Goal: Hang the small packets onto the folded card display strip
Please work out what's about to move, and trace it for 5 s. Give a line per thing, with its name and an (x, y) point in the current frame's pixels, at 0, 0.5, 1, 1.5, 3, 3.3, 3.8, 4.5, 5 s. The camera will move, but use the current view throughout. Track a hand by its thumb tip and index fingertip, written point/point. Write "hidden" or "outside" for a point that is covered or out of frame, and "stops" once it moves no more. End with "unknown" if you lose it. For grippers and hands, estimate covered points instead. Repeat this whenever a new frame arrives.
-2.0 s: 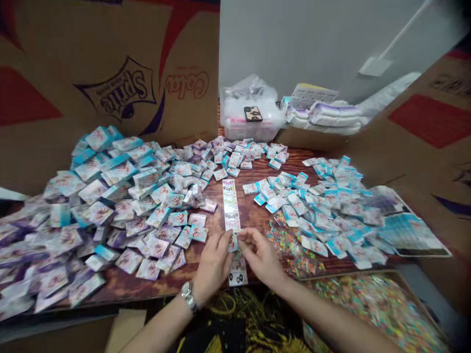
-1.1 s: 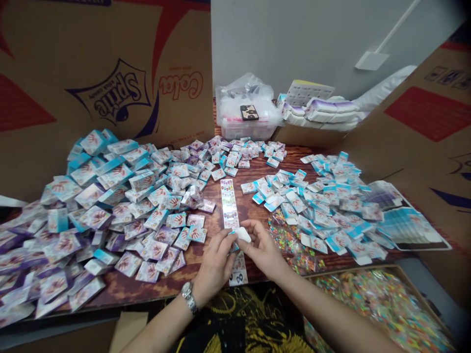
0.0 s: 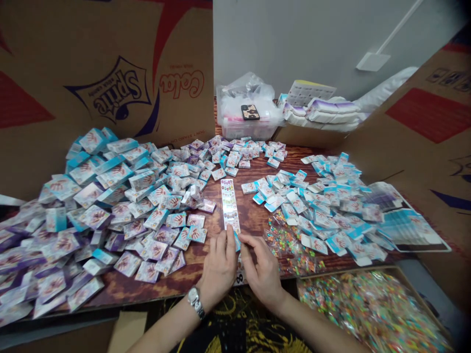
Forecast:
small blue and white box: (236, 242) (231, 234) (230, 177) stops
printed sticker strip: (231, 219) (231, 219) (232, 231) (227, 231) (239, 242) (269, 229) (302, 215) (270, 236) (235, 232)
small blue and white box: (249, 187) (249, 187) (249, 187) (249, 187) (249, 187) (249, 187) (249, 190) (233, 236) (225, 244)
left hand: (229, 249)/(233, 227) (230, 244)/(226, 220) (235, 262)/(239, 248) (221, 232)/(239, 239) (235, 243)/(232, 230) (251, 218)/(252, 210) (249, 197)/(251, 193) (230, 233)/(234, 230) (218, 237)/(228, 238)
right hand: (245, 251)/(238, 239) (234, 226)/(231, 220) (232, 229)/(227, 211) (243, 241)/(231, 238) (237, 243)/(236, 239) (266, 233)/(265, 239) (302, 222)/(297, 222) (271, 236)/(273, 236) (244, 232)/(237, 228)

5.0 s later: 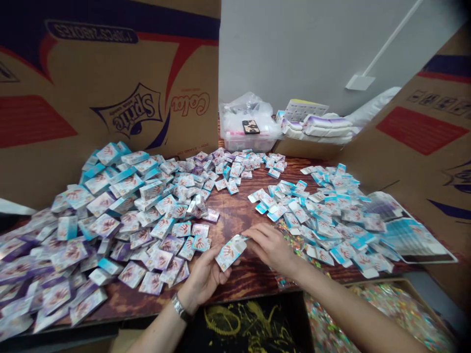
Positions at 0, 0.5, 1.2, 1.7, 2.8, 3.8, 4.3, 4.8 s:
left hand: (223, 246)/(232, 248) (220, 246)/(229, 251) (224, 250)/(231, 255) (227, 252)/(232, 256) (228, 250)/(234, 254) (232, 260)/(234, 239) (231, 260)/(234, 236) (236, 261)/(241, 243)
right hand: (249, 241)/(242, 237) (243, 254)/(229, 249) (246, 247)/(235, 245) (241, 246)/(236, 240) (241, 246)/(237, 244) (242, 249)/(237, 247) (242, 261)/(235, 249) (244, 254)/(234, 253)

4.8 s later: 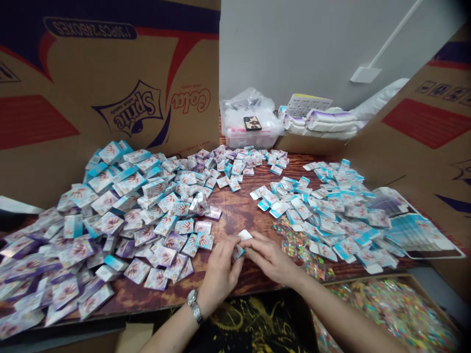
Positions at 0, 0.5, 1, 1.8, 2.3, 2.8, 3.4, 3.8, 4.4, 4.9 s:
left hand: (239, 258)/(244, 240) (235, 258)/(241, 241) (235, 259)/(234, 235) (236, 260)/(238, 238) (237, 259)/(236, 235) stops
right hand: (248, 251)/(237, 250) (245, 246)/(245, 232) (244, 245)/(240, 242) (249, 246)/(244, 244) (251, 254)/(243, 244) (250, 252)/(246, 239) (249, 252)/(247, 243) (249, 253)/(246, 243) (251, 252)/(248, 243) (251, 260)/(244, 246)

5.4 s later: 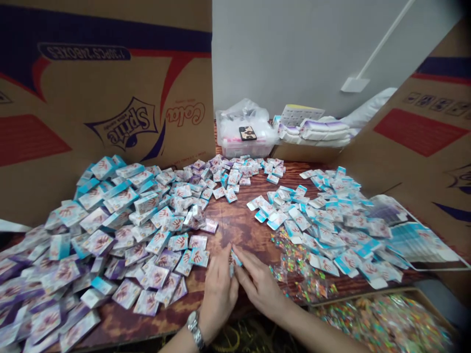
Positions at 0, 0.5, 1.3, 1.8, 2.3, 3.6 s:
right hand: (238, 269)/(229, 248) (258, 186)/(262, 171) (257, 197)/(254, 190) (242, 136)/(251, 127) (251, 130)/(255, 125) (258, 134)/(254, 133)

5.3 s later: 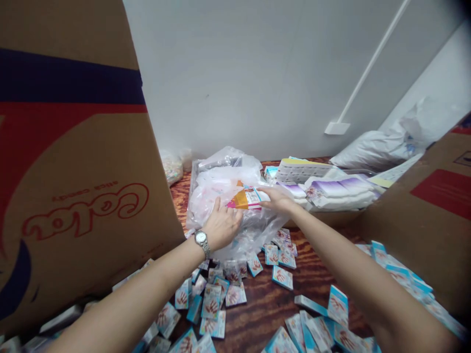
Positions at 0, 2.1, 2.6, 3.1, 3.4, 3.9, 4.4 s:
translucent plastic bag: (228, 199) (233, 194) (227, 181) stops
pink and orange card with white back: (248, 199) (262, 196) (272, 221) (262, 239) (259, 240) (257, 243) (254, 244)
left hand: (239, 224)/(240, 214) (217, 181)/(215, 159) (269, 224)/(269, 209) (259, 269)/(259, 266) (258, 271)/(260, 267) (257, 280)/(260, 273) (258, 284)/(260, 275)
right hand: (260, 202)/(258, 190) (288, 214)/(278, 205) (273, 233)/(268, 233) (259, 198)/(250, 193) (260, 198)/(260, 197) (260, 199)/(259, 198) unknown

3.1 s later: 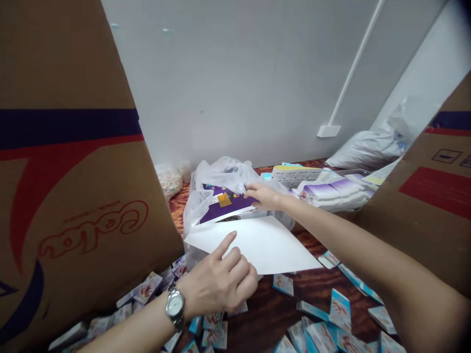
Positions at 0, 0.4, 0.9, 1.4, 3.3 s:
pink and orange card with white back: (254, 245) (250, 246) (249, 249) (246, 250) (240, 254)
left hand: (250, 274)/(251, 271) (249, 276)/(251, 272) (249, 285)/(253, 278) (250, 288)/(252, 280) (256, 289)/(249, 283)
right hand: (254, 206)/(245, 201) (255, 205)/(255, 204) (255, 206)/(254, 205) unknown

